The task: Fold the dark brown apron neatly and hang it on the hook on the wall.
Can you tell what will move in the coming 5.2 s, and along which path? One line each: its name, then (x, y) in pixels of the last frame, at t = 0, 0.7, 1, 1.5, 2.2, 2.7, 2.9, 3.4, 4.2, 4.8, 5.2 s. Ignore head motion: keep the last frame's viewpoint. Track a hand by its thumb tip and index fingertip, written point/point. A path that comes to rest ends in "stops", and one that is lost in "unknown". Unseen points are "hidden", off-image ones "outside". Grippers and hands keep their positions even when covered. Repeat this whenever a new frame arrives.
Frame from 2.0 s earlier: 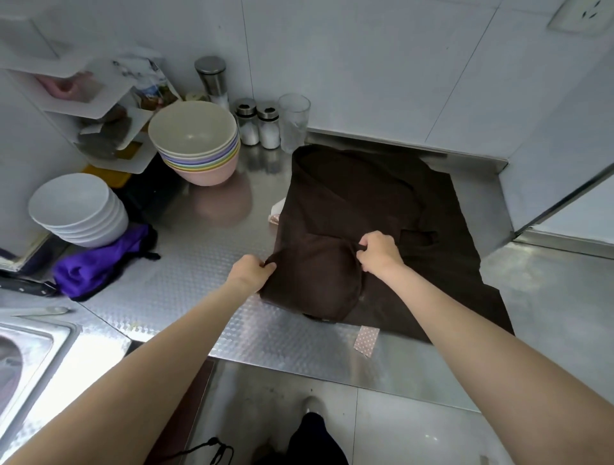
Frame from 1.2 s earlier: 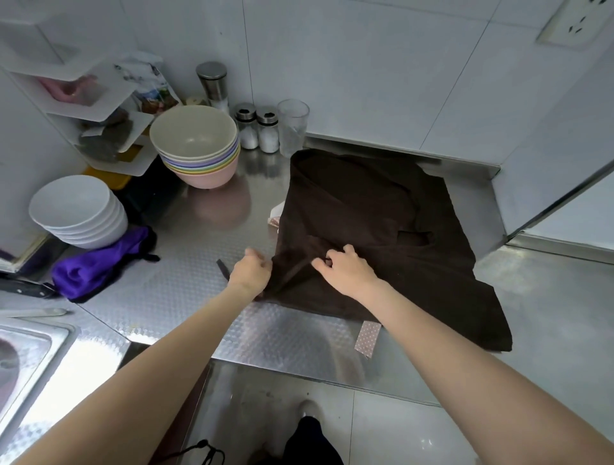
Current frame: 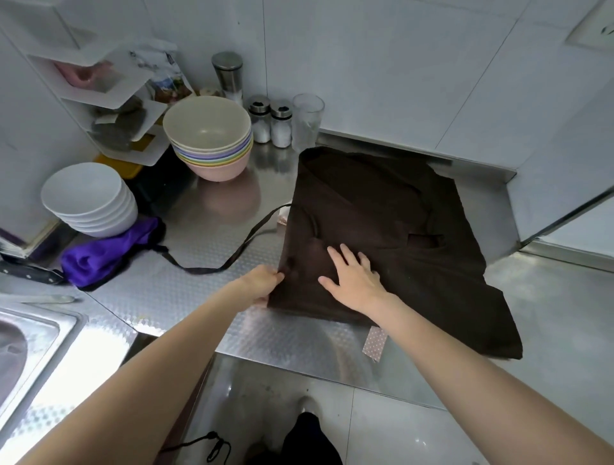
dark brown apron: (387, 245) (359, 273) (357, 276) (353, 269) (355, 276) (356, 267) (360, 262) (362, 257) (367, 269) (371, 301) (363, 300)
left hand: (282, 272)/(286, 282) (306, 275)/(325, 257) (314, 270)/(311, 266) (302, 270)/(304, 251) (305, 217)/(298, 221) (254, 199)/(248, 192) (320, 182)/(322, 150) (292, 138)/(286, 130) (332, 184)/(344, 159) (278, 254)/(282, 239) (248, 266)/(247, 255)
right hand: (319, 275)/(329, 244) (360, 280)/(356, 263) (381, 296)/(376, 281) (381, 271)/(374, 264) (346, 203)/(345, 183) (372, 185)/(371, 189) (360, 163)/(355, 161) (374, 131)/(367, 101) (383, 170)/(380, 169) (416, 260)/(404, 253) (407, 300)/(401, 289)

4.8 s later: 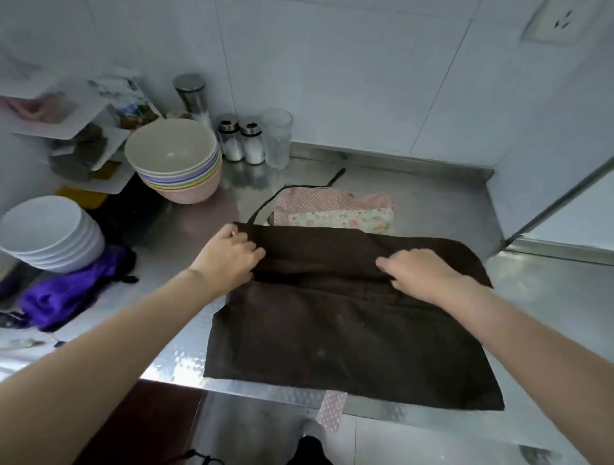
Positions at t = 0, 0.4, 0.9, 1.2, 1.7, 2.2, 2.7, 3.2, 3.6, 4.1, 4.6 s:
dark brown apron: (350, 316) (343, 316) (352, 318) (354, 318) (369, 310) (361, 303) (355, 292) (361, 292) (368, 299) (367, 297) (372, 293)
left hand: (250, 275)/(254, 258) (221, 290)/(220, 278) (292, 235)/(311, 212) (305, 225)/(301, 223) (309, 211)/(309, 200) (272, 274)/(261, 275) (248, 301)/(247, 293) (249, 303)/(243, 305) (247, 304)/(249, 300) (239, 301)/(239, 293) (258, 357)/(273, 312)
right hand: (393, 270)/(382, 263) (388, 312)/(382, 301) (398, 256)/(391, 237) (418, 242)/(413, 249) (419, 236)/(413, 233) (329, 285)/(333, 281) (322, 269)/(323, 266) (331, 267)/(328, 257) (289, 318)/(295, 286) (287, 320)/(293, 286) (318, 347)/(322, 290)

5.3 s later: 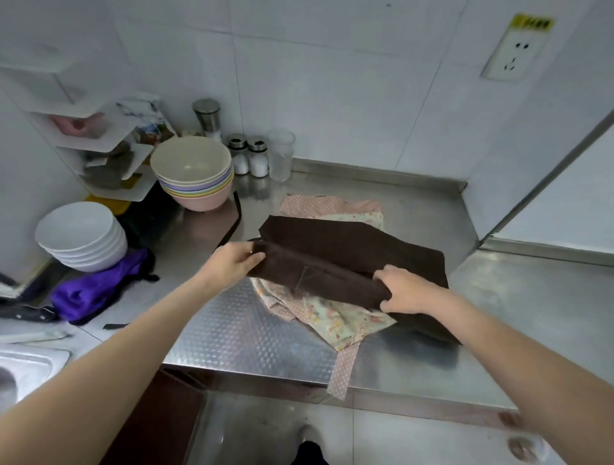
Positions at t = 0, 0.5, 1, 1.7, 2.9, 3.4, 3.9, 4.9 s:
dark brown apron: (355, 267) (361, 255) (348, 257) (338, 261) (381, 249) (396, 257) (386, 260) (396, 265)
floral apron with pink dotted trim: (328, 309) (328, 309) (328, 309) (328, 309) (328, 309) (319, 281) (279, 243) (281, 261)
left hand: (262, 254)/(259, 266) (268, 248)/(261, 246) (268, 241)/(252, 235) (275, 234)/(267, 244) (303, 198)/(307, 200) (354, 252)/(351, 236) (327, 232)/(332, 214) (391, 355)/(379, 314)
right hand: (379, 304)/(372, 286) (384, 237)/(379, 234) (304, 230)/(304, 218) (281, 221)/(280, 220) (360, 168)/(359, 172) (394, 226)/(394, 223) (399, 234)/(405, 228) (415, 324)/(422, 331)

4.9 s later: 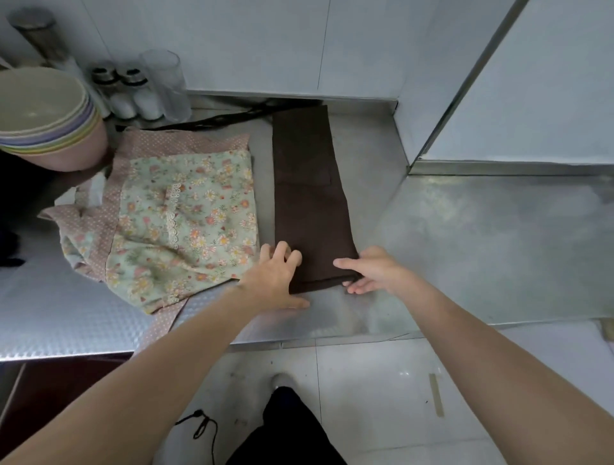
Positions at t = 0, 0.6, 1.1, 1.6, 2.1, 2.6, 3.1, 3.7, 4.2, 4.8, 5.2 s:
dark brown apron: (310, 203) (312, 199) (312, 198) (315, 201) (314, 204) (313, 203) (315, 203) (314, 204) (315, 202) (317, 213) (313, 220)
left hand: (309, 301)/(297, 260) (294, 270)/(289, 260) (286, 258)/(280, 256) (296, 260)/(290, 253) (300, 274)/(299, 265) (303, 286)/(303, 271) (296, 281)/(298, 273) (298, 288)/(307, 265) (293, 294)/(292, 266) (286, 269)/(277, 285) (280, 259)/(273, 276)
right hand: (334, 264)/(344, 270) (346, 267)/(361, 259) (299, 270)/(297, 261) (313, 301)/(314, 293) (353, 265)/(365, 247) (351, 263)/(343, 259) (369, 267)/(356, 257) (359, 283)/(339, 264) (342, 269)/(346, 274) (345, 276)/(352, 287) (346, 253)/(346, 252)

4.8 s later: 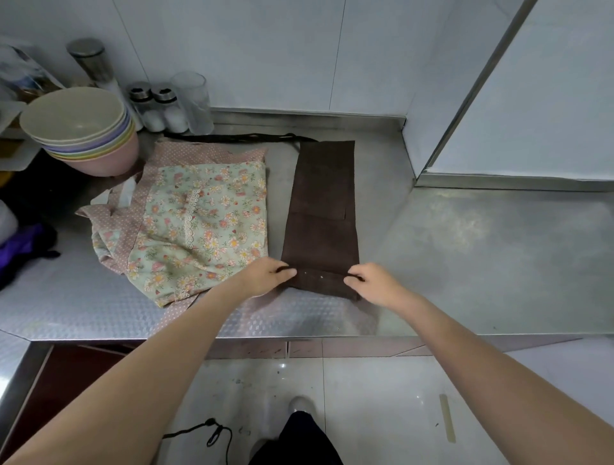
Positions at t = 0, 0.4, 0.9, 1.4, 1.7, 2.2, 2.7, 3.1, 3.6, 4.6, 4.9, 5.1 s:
dark brown apron: (323, 219) (319, 226) (320, 225) (319, 223) (319, 223) (321, 230) (323, 230) (320, 225) (327, 237) (330, 253) (326, 248) (330, 257)
left hand: (292, 270)/(283, 285) (287, 261)/(279, 277) (289, 280)/(278, 282) (316, 303)/(325, 267) (306, 293)/(320, 259) (287, 263)/(284, 267) (299, 258)/(293, 244) (307, 282)/(322, 249) (296, 250)/(287, 246) (323, 289)/(313, 254) (299, 274)/(301, 253) (297, 252)/(293, 264)
right hand: (348, 279)/(354, 290) (350, 257)/(351, 258) (363, 270)/(356, 256) (347, 254)/(347, 241) (340, 298)/(339, 259) (360, 255)/(357, 270) (366, 262)/(363, 260) (332, 288)/(334, 248) (349, 261)/(351, 268) (346, 282)/(338, 256) (351, 281)/(342, 257) (353, 258)/(351, 255)

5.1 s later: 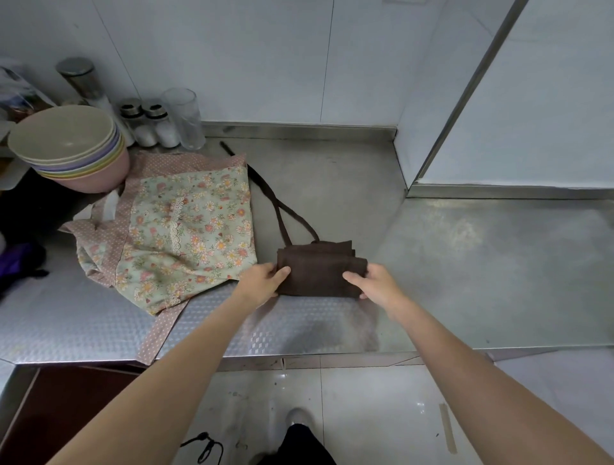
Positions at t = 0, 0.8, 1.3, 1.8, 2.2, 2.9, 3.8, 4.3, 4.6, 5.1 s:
dark brown apron: (320, 271) (325, 281) (320, 284) (324, 276) (334, 281) (324, 233) (333, 285) (347, 256) (350, 212) (361, 232)
left hand: (287, 267)/(283, 278) (297, 272)/(291, 259) (296, 276)/(281, 254) (298, 268)/(297, 255) (312, 274)/(303, 267) (305, 240)/(306, 241) (317, 260)/(326, 258) (335, 204)/(342, 209) (332, 203)/(345, 202) (337, 247)/(338, 259)
right hand: (343, 272)/(342, 269) (349, 255)/(358, 249) (287, 249)/(292, 243) (317, 228)/(323, 235) (313, 231)/(317, 230) (388, 194)/(382, 203) (336, 234)/(339, 249) (368, 240)/(354, 227) (371, 217)/(366, 193) (372, 226)/(374, 217)

